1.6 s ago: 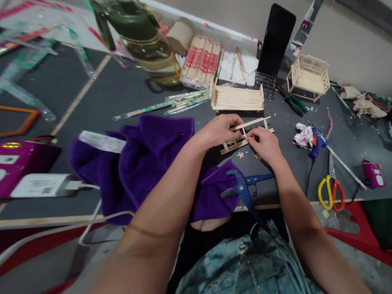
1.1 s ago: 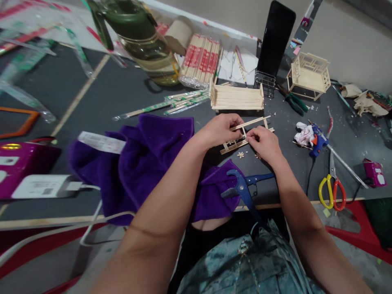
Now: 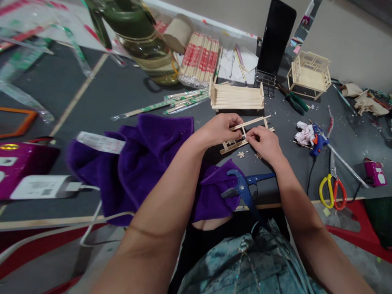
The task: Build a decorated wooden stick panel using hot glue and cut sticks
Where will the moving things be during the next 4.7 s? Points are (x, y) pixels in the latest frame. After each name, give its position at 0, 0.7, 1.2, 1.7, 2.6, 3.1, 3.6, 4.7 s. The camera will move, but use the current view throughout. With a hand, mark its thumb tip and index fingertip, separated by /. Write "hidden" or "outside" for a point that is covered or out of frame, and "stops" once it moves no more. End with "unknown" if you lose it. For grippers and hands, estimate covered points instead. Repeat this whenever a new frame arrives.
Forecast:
ladder-like wooden stick panel: (247, 135) (246, 135) (247, 135) (247, 135) (248, 136) (249, 135) (255, 135) (245, 151)
blue hot glue gun: (318, 141) (318, 141) (318, 141) (318, 141) (338, 137) (343, 132) hidden (272, 138)
left hand: (241, 137)/(243, 131) (243, 134)/(244, 131) (241, 128)/(244, 129) (243, 128)/(245, 128) (244, 129)/(247, 130) (246, 128)/(250, 129) (248, 121)/(251, 126) (245, 132)/(243, 139)
right hand: (248, 138)/(246, 140) (250, 135)/(247, 138) (304, 119)/(298, 127) (328, 148)/(323, 157) (338, 140)/(340, 143) (349, 141)/(346, 139) (337, 136)/(339, 134) (270, 151)/(269, 143)

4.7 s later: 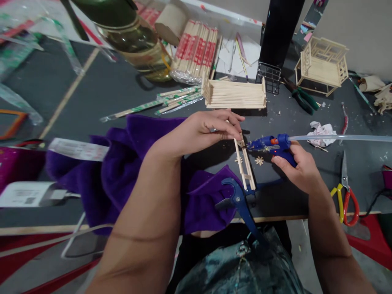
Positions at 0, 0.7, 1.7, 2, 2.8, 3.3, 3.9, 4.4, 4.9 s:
left hand: (242, 139)/(241, 145) (242, 139)/(241, 144) (242, 138)/(241, 144) (239, 138)/(241, 143) (238, 137)/(239, 144) (235, 136)/(237, 141) (231, 139)/(229, 141) (234, 142)/(231, 145) (237, 145)/(237, 145)
right hand: (272, 158)/(272, 148) (274, 157)/(272, 145) (274, 158)/(273, 146) (274, 157)/(274, 148) (275, 155)/(273, 143) (270, 156)/(268, 143) (265, 156)/(263, 143) (266, 156)/(264, 143) (271, 154)/(269, 141)

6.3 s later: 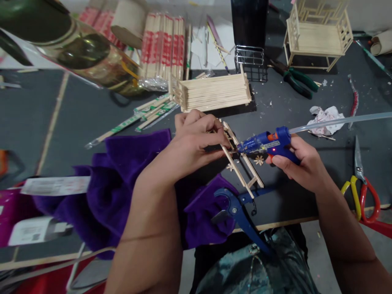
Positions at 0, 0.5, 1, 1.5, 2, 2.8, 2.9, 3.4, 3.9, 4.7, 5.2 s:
ladder-like wooden stick panel: (239, 158) (239, 159) (239, 159) (238, 159) (239, 159) (239, 160) (239, 160) (239, 160) (239, 160) (239, 159) (249, 153)
blue hot glue gun: (269, 144) (267, 144) (268, 144) (267, 144) (267, 144) (266, 144) (266, 144) (267, 144) (268, 143) (285, 132) (297, 130)
left hand: (230, 143)/(227, 151) (229, 145)/(227, 151) (227, 145)/(227, 150) (228, 144)/(228, 150) (227, 143)/(229, 149) (215, 135)/(230, 141) (215, 136)/(230, 142) (217, 138)/(231, 143) (217, 138)/(230, 143) (219, 137)/(229, 143) (229, 138)/(235, 140)
right hand: (271, 158)/(269, 146) (268, 158)/(267, 148) (268, 158)/(267, 147) (268, 158)/(268, 147) (268, 157)/(269, 149) (267, 158)/(267, 145) (267, 158)/(267, 147) (268, 156)/(268, 144) (269, 156)/(267, 142) (283, 140)/(285, 130) (297, 129)/(305, 131)

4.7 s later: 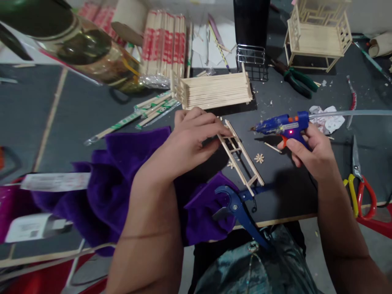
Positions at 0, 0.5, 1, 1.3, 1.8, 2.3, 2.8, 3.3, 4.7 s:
ladder-like wooden stick panel: (239, 157) (249, 151) (244, 134) (242, 131) (239, 131) (242, 130) (242, 131) (238, 128) (225, 128)
blue hot glue gun: (287, 127) (299, 121) (302, 119) (286, 131) stops
larger wooden stick flower: (259, 158) (259, 158) hidden hidden hidden hidden hidden hidden (263, 136)
left hand: (219, 135)/(230, 141) (229, 135)/(235, 138) (230, 126)/(233, 127) (226, 122)/(233, 122) (223, 125)/(232, 122) (221, 130)/(232, 122) (227, 122)/(235, 119) (217, 119)/(226, 116) (207, 120)/(212, 121)
right hand: (283, 138)/(285, 129) (297, 127)/(304, 130) (310, 125)/(312, 119) (274, 120)/(270, 118) (256, 129)/(255, 128) (283, 115)/(278, 112) (305, 104)/(300, 122) (314, 104)/(310, 107) (269, 135)/(269, 133)

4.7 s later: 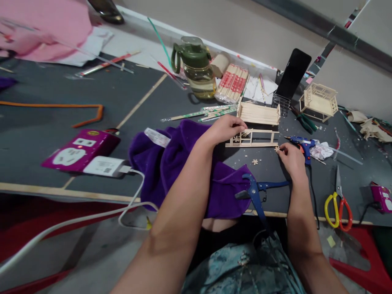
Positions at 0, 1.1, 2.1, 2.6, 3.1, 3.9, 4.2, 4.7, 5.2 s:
larger wooden stick flower: (277, 149) (251, 133) (273, 154) hidden hidden hidden hidden hidden hidden
smaller wooden stick flower: (255, 162) (255, 162) (255, 162) (255, 163) (250, 133) (248, 135) (248, 140) hidden hidden
right hand: (278, 151)/(278, 151) (249, 139)/(247, 137) (276, 155)/(273, 155) (258, 163)/(256, 162) (250, 139)/(248, 138) (251, 141)/(249, 140) (251, 146)/(248, 146) (252, 145)/(250, 146) (254, 143)/(253, 145)

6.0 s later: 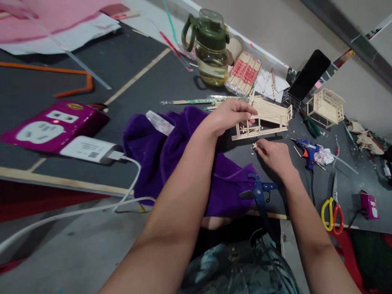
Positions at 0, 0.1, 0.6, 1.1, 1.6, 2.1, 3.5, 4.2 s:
ladder-like wooden stick panel: (260, 127) (259, 131) (259, 138) (258, 138) (262, 139) (261, 140) (259, 140) (262, 140)
smaller wooden stick flower: (254, 146) (260, 144) (259, 135) (257, 133) hidden hidden (255, 135) hidden
left hand: (253, 118)/(257, 115) (255, 123)/(260, 122) (259, 137)/(264, 134) (257, 137)/(262, 134) (255, 136)/(259, 133) (255, 138)/(259, 134) (254, 139)/(261, 136) (258, 134)/(261, 135)
right hand: (258, 147)/(257, 146) (261, 146)/(260, 143) (259, 138)/(258, 135) (260, 138)/(258, 133) (283, 138)/(281, 136) (274, 138)/(268, 138) (259, 139)/(253, 137) (285, 160)/(282, 161)

